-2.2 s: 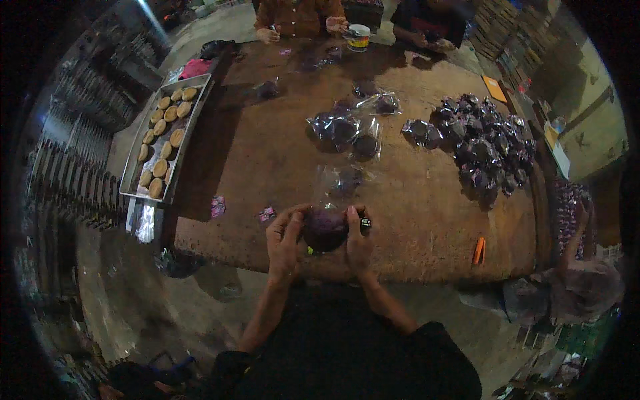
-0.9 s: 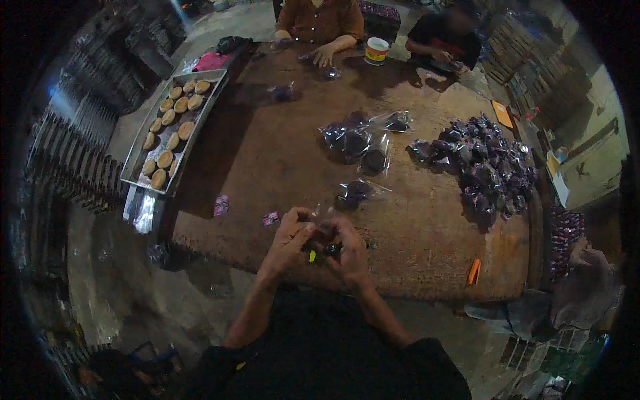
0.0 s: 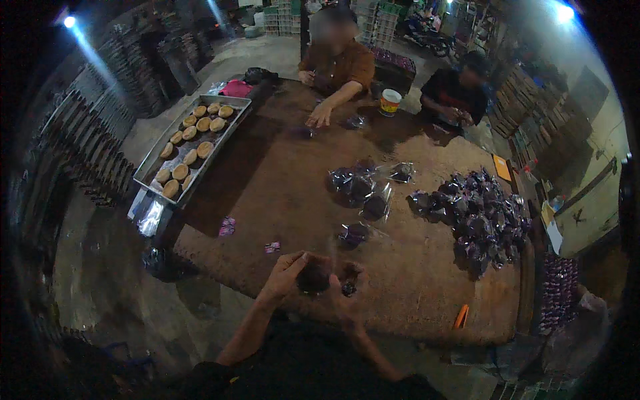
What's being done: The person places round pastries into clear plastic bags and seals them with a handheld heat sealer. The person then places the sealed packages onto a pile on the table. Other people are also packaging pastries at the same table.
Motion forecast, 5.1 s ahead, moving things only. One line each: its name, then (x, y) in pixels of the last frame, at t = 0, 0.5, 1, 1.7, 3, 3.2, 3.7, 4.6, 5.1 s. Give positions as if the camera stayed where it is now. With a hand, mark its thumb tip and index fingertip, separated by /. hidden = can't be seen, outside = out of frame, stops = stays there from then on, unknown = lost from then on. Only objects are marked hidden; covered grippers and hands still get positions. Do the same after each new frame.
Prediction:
dark purple pastry in clear bag: (314, 278) (317, 285) (311, 290) (293, 276) (282, 282) (263, 281) (248, 272) (251, 280) (256, 280)
left hand: (310, 259)/(321, 263) (316, 269)/(319, 271) (308, 264)/(307, 253) (291, 259)/(286, 250) (280, 278)/(280, 269) (258, 273)/(256, 264) (241, 265)/(235, 256) (244, 271)/(243, 266) (249, 268)/(247, 260)
right hand: (334, 275)/(344, 267) (339, 274)/(352, 266) (323, 278)/(327, 274) (303, 265)/(305, 262) (285, 272)/(287, 268) (264, 276)/(266, 269) (278, 251)/(280, 246) (278, 250)/(279, 242) (263, 248)/(266, 247)

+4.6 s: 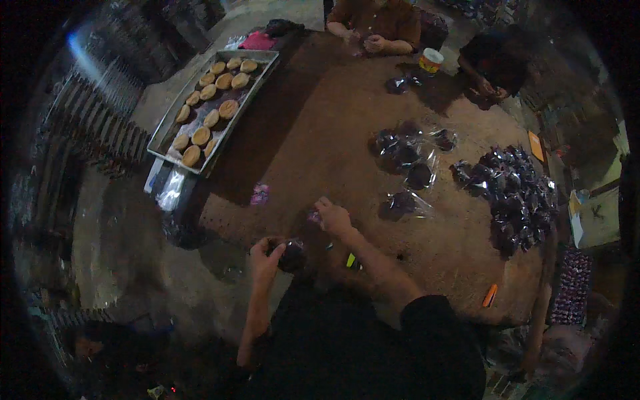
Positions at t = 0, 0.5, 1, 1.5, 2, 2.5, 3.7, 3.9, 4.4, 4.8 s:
dark purple pastry in clear bag: (291, 256) (298, 257) (315, 254) (353, 250) (351, 249) (337, 241) hidden hidden hidden hidden
dark purple pastry in clear bag: (400, 204) (400, 204) (400, 204) (400, 204) (400, 204) (400, 204) (330, 229) (333, 244) (345, 246) (332, 251)
small pink label: (315, 216) (305, 218) (309, 238) (348, 234) hidden hidden hidden hidden hidden hidden
yellow-green handheld sealer: (353, 260) (353, 260) (353, 260) (353, 260) (370, 220) hidden (355, 256) stops
left hand: (283, 247)/(281, 240) (289, 244)/(287, 235) (306, 239)/(305, 236) (348, 239)/(344, 234) (352, 247)/(353, 240) (327, 222)/(331, 215) (335, 236)/(330, 214) (337, 236)/(333, 221) (334, 227)/(339, 220) (332, 231)/(340, 229)
right hand: (315, 217)/(316, 208) (305, 220)/(306, 217) (316, 240)/(317, 235) (389, 212)/(387, 208) (379, 202)/(368, 217) (342, 248)/(342, 230) (353, 230)/(355, 216) (374, 223)/(378, 216) (365, 218)/(366, 222) (334, 244)/(339, 229)

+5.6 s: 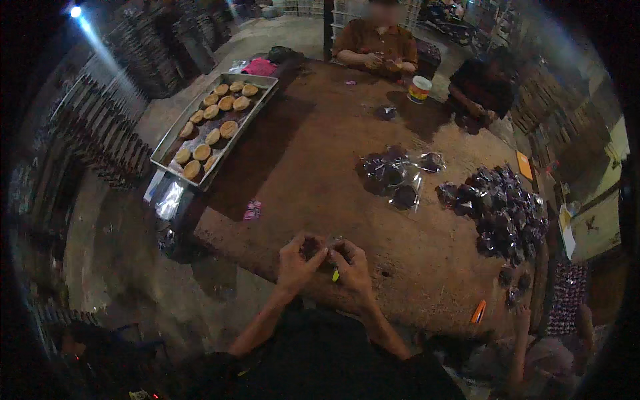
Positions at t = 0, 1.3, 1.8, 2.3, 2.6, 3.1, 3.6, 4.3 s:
dark purple pastry in clear bag: (320, 260) (316, 261) (269, 256) (242, 240) (237, 234) (268, 238) (327, 266) (354, 266)
small pink label: hidden hidden hidden (261, 209) (264, 206) (265, 232) (319, 251) (353, 256)
yellow-green handheld sealer: (336, 273) (336, 273) (336, 273) (336, 273) (336, 273) (336, 273) (349, 266) (368, 256)
left hand: (323, 249)/(321, 242) (316, 255)/(314, 245) (266, 250)/(266, 251) (240, 238)/(240, 237) (237, 232)/(237, 230) (266, 233)/(267, 232) (317, 251)/(317, 249) (350, 262)/(352, 254)
right hand: (330, 252)/(329, 249) (324, 245)/(324, 243) (274, 242)/(277, 239) (260, 209)/(265, 204) (264, 206)/(268, 203) (272, 233)/(274, 228) (327, 255)/(331, 251) (376, 236)/(367, 248)

